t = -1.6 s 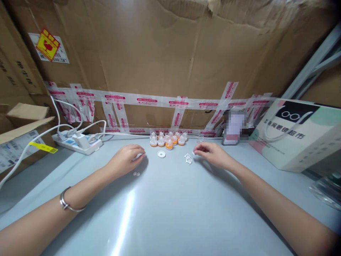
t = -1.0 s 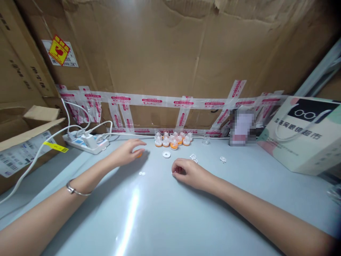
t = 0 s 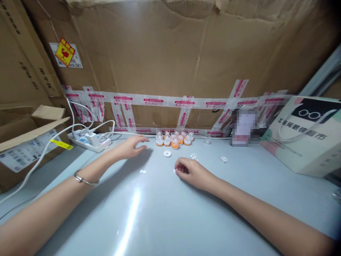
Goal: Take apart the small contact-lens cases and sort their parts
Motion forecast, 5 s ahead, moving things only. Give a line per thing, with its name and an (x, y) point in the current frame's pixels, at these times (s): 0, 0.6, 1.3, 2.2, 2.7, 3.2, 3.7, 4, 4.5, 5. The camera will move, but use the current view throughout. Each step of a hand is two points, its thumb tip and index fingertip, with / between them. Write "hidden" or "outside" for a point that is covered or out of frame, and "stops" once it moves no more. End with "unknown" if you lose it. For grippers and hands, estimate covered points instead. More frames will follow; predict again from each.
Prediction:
orange case base: (133, 150) (126, 149) stops
small white gear: (175, 171) (169, 156) (164, 154) stops
orange lens case base: (159, 142) (159, 142) (160, 141) (174, 177) (172, 171) (173, 177) (174, 176) (172, 172) stops
clear dome cap: (159, 138) (159, 138) (159, 136) (176, 173) (175, 167) (176, 172) (194, 153) (233, 138) (216, 141) (216, 149)
white round inner tray: hidden hidden hidden (174, 177) (172, 170) (173, 176) (174, 174) (172, 171) stops
left hand: (146, 147)/(150, 143) (148, 158)/(156, 154) (157, 144)/(155, 138) (175, 184)/(174, 176) (174, 178)/(172, 171) (176, 183)/(173, 176) (176, 181)/(176, 173) (174, 177)/(174, 172) (174, 176)/(173, 167) (174, 177)/(176, 172)
right hand: (180, 171)/(177, 172) (170, 155)/(169, 156) (180, 150)/(176, 146) (178, 184)/(178, 162) (171, 175)/(174, 169) (172, 180)/(175, 173) (189, 157)/(189, 152) (222, 140)/(227, 133) (214, 144)/(219, 137) (174, 174)/(173, 167)

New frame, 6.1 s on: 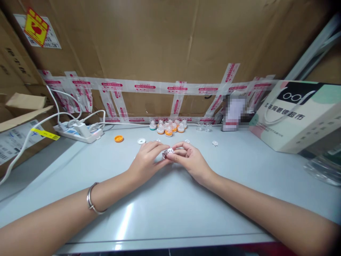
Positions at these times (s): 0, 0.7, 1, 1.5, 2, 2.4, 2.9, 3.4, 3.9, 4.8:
white lens basket piece: (170, 151) (170, 153) (170, 155) (171, 157) (174, 164) (197, 136) (192, 145) stops
white lens basket piece: hidden hidden hidden hidden hidden (168, 151) (165, 146) (169, 154) (170, 159) (172, 159)
left hand: (170, 158)/(171, 149) (163, 156)/(171, 151) (164, 157)/(171, 154) (164, 159)/(171, 156) (168, 162)/(175, 162) (162, 154)/(170, 152) (165, 153)/(163, 147) (167, 160)/(169, 157) (166, 160)/(171, 155) (169, 163)/(172, 157)
right hand: (171, 155)/(174, 150) (173, 154)/(168, 149) (171, 156)/(165, 151) (171, 154)/(167, 150) (171, 155)/(168, 156) (195, 138)/(195, 136) (192, 135)/(193, 138) (173, 156)/(170, 151) (173, 158)/(170, 156) (170, 159)/(173, 156)

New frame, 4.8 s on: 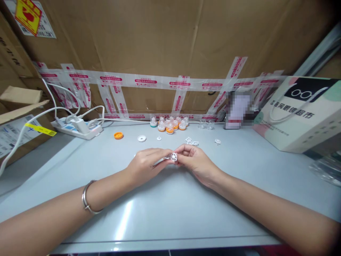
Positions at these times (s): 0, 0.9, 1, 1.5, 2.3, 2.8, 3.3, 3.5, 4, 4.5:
white lens basket piece: (174, 157) (215, 144) (216, 145) (216, 145) (216, 145) (215, 145) (194, 142) (194, 142) stops
white lens holder stem: hidden (163, 146) (163, 147) (173, 158) (211, 138) stops
white round inner tray: (167, 155) (167, 155) (167, 155) (167, 155) (167, 155) (167, 155) (167, 155) (167, 154) (168, 155) (175, 147)
left hand: (171, 161)/(174, 155) (166, 152)/(167, 146) (166, 152)/(168, 146) (171, 167)/(176, 158) (171, 168)/(176, 157) (171, 167)/(176, 157) (167, 165)/(166, 149) (169, 164)/(166, 154) (166, 165)/(167, 158) (169, 162)/(169, 145)
right hand: (172, 157)/(174, 155) (216, 143)/(216, 143) (214, 139)/(213, 138) (172, 163)/(172, 160) (211, 135)/(212, 136) (215, 146)/(218, 144) (195, 136)/(197, 135) (175, 153)/(175, 143) (167, 162)/(165, 154) (174, 154)/(172, 142)

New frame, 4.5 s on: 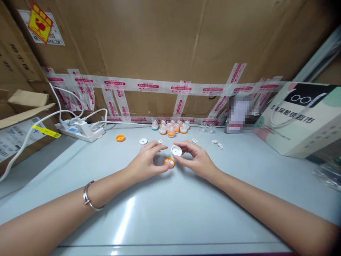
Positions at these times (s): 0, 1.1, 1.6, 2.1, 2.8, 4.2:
white round inner tray: (176, 150) (110, 139) stops
left hand: (170, 165)/(171, 148) (117, 140)/(108, 140) (159, 151)/(161, 152) (167, 162)/(168, 162) (166, 161)/(165, 162) (172, 163)/(172, 164)
right hand: (176, 158)/(173, 145) (177, 159)/(174, 149) (170, 169)/(168, 160) (170, 169)/(164, 161) (170, 168)/(164, 161) (170, 170)/(167, 163)

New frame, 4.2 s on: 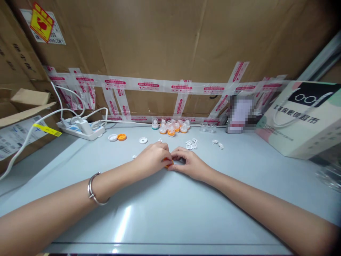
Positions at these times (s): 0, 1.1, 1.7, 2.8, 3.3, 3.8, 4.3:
orange lens case base: (169, 165) (166, 163) (166, 163) (170, 163) (167, 160) (164, 159) (163, 157)
left hand: (171, 162)/(171, 164) (126, 154)/(129, 154) (133, 158)/(137, 159) (168, 160)/(163, 163) (167, 158)/(165, 159) (89, 135)/(91, 135) (94, 148)/(97, 148)
right hand: (169, 169)/(166, 162) (169, 170)/(165, 160) (168, 169)/(165, 160) (168, 167)/(164, 161) (167, 166)/(163, 160) (167, 165)/(163, 158) (166, 162)/(162, 156)

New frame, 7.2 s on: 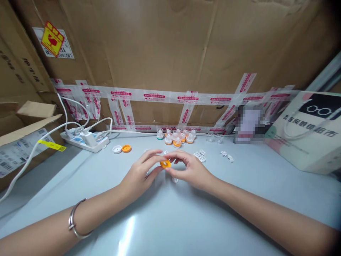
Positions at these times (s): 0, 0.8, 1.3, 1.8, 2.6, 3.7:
orange lens case base: (165, 164) (140, 153) (141, 151) (140, 151) (143, 151) (143, 151)
small white gear: (175, 180) (175, 153) (172, 150) stops
clear-domed lens case: (190, 139) (190, 139) (190, 139) (190, 139) (191, 137) (176, 174)
left hand: (159, 167)/(167, 161) (138, 153)/(141, 155) (131, 156)/(139, 157) (138, 153)/(139, 157) (141, 151)/(145, 152) (179, 188)/(175, 177)
right hand: (167, 170)/(162, 159) (177, 156)/(176, 158) (175, 152)/(172, 149) (207, 145)/(205, 146) (186, 139)/(192, 137) (175, 181)/(179, 175)

